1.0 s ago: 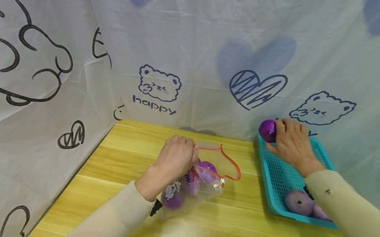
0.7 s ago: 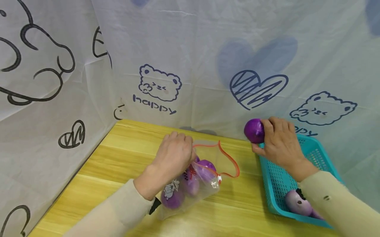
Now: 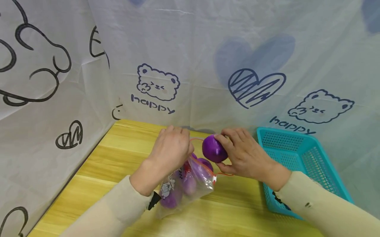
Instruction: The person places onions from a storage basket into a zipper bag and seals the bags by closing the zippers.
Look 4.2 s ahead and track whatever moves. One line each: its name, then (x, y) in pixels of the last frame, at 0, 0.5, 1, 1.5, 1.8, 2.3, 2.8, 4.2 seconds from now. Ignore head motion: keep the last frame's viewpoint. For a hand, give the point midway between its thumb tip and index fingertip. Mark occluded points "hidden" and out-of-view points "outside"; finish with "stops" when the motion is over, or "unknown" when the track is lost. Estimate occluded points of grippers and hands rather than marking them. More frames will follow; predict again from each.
dark purple onion: (214, 148) (200, 150) (202, 170) stops
pale purple onion: (297, 200) (297, 200) (297, 200) (297, 200) (297, 200) (297, 200) (297, 200) (297, 184)
left hand: (184, 143) (185, 142) (182, 140) (184, 144) (183, 146) (182, 149) (183, 150) (184, 151)
right hand: (215, 149) (203, 152) (210, 150) (217, 153) (232, 152) (263, 156) (281, 186) (290, 179)

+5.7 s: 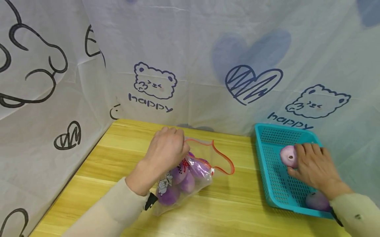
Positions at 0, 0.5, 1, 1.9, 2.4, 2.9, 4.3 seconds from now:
clear zipper bag with red zip: (191, 174) (188, 172) (190, 173) (186, 178) (184, 173) (183, 173) (192, 174)
pale purple onion: (290, 156) (274, 144) (235, 139) (199, 153) (191, 167) hidden hidden
left hand: (179, 144) (177, 141) (179, 139) (183, 138) (175, 137) (174, 138) (188, 144)
right hand: (286, 155) (271, 144) (235, 140) (199, 150) (208, 148) (217, 155) (235, 150)

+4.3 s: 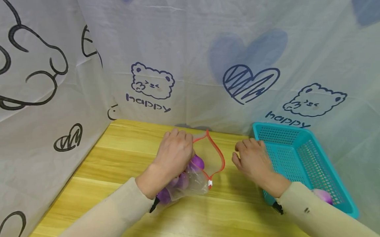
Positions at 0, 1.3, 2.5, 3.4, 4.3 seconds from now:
pale purple onion: (322, 197) (322, 197) (308, 187) (289, 160) (272, 143)
right hand: (233, 150) (291, 178) (305, 179) (286, 159) (270, 143)

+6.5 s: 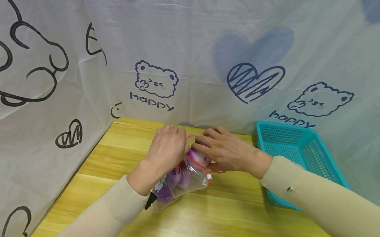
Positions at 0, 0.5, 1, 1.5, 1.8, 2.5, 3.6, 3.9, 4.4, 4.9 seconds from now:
clear zipper bag with red zip: (185, 176) (183, 176) (183, 174) (184, 171) (184, 172) (198, 159) (190, 161) (196, 171) (195, 174) (195, 174)
pale purple onion: (200, 157) (198, 162) (196, 164) (194, 166) (194, 166) (206, 165) (204, 162) (213, 160) stops
left hand: (180, 141) (179, 141) (179, 141) (176, 141) (175, 141) (180, 145) (165, 126) (156, 144) (160, 151) (160, 150)
right hand: (199, 157) (200, 161) (205, 156) (217, 147) (223, 156) (208, 125) (222, 165) (235, 152) (229, 158) (230, 160)

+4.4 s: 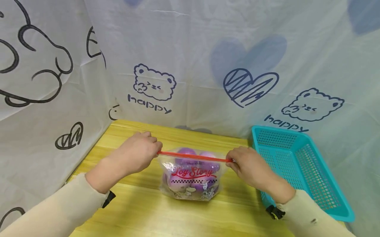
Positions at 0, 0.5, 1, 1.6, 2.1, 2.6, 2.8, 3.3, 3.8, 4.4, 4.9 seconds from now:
left hand: (157, 152) (157, 151) (157, 147) (156, 148) (156, 148) (147, 149) (148, 151) (158, 154) (157, 156) (156, 157) (154, 156)
right hand: (224, 160) (225, 162) (228, 155) (228, 157) (227, 157) (228, 157) (228, 158) (232, 160) (234, 165) (232, 172) (231, 173)

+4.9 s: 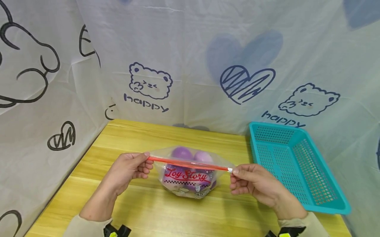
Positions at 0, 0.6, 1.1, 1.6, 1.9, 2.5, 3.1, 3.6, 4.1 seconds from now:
left hand: (152, 156) (152, 157) (151, 158) (151, 158) (152, 156) (212, 184) (226, 174) (226, 174) (221, 169)

